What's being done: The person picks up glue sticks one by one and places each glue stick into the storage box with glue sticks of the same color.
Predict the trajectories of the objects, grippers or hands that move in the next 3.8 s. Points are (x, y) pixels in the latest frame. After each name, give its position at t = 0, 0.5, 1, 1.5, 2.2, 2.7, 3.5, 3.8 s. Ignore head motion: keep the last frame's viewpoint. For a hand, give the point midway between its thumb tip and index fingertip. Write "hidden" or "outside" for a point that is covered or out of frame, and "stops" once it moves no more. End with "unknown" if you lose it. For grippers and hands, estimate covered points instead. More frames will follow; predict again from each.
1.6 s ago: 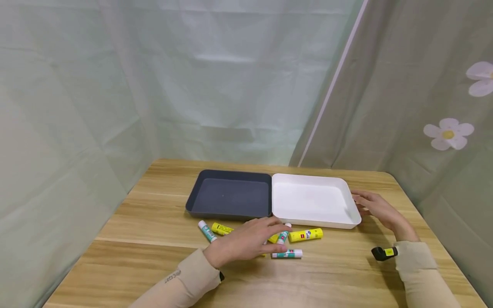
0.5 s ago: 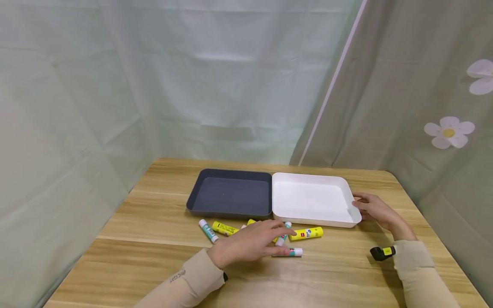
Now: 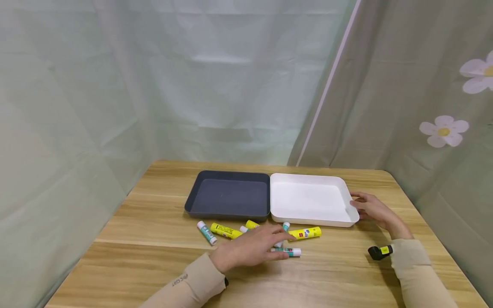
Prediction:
left hand: (285, 249) (286, 252) (288, 255) (286, 257) (281, 260) (281, 261) (278, 257) (279, 254)

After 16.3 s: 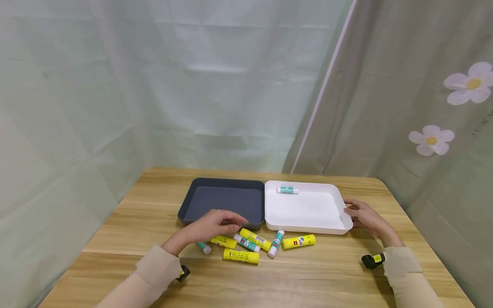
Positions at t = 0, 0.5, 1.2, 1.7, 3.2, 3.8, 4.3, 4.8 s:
left hand: (234, 227) (231, 243) (229, 255) (228, 258) (225, 261) (226, 259) (228, 256) (229, 254)

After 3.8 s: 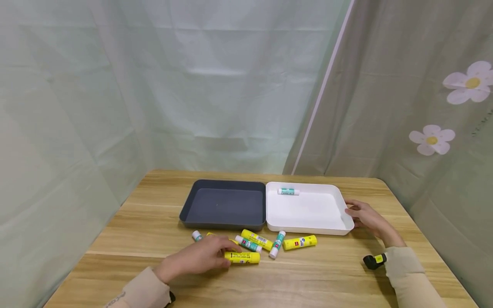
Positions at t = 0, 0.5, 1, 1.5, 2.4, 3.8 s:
yellow glue stick: (242, 258) (243, 256) (244, 256) (244, 242) (237, 210) (237, 187)
left hand: (228, 260) (229, 257) (231, 254) (228, 239) (221, 210) (223, 185)

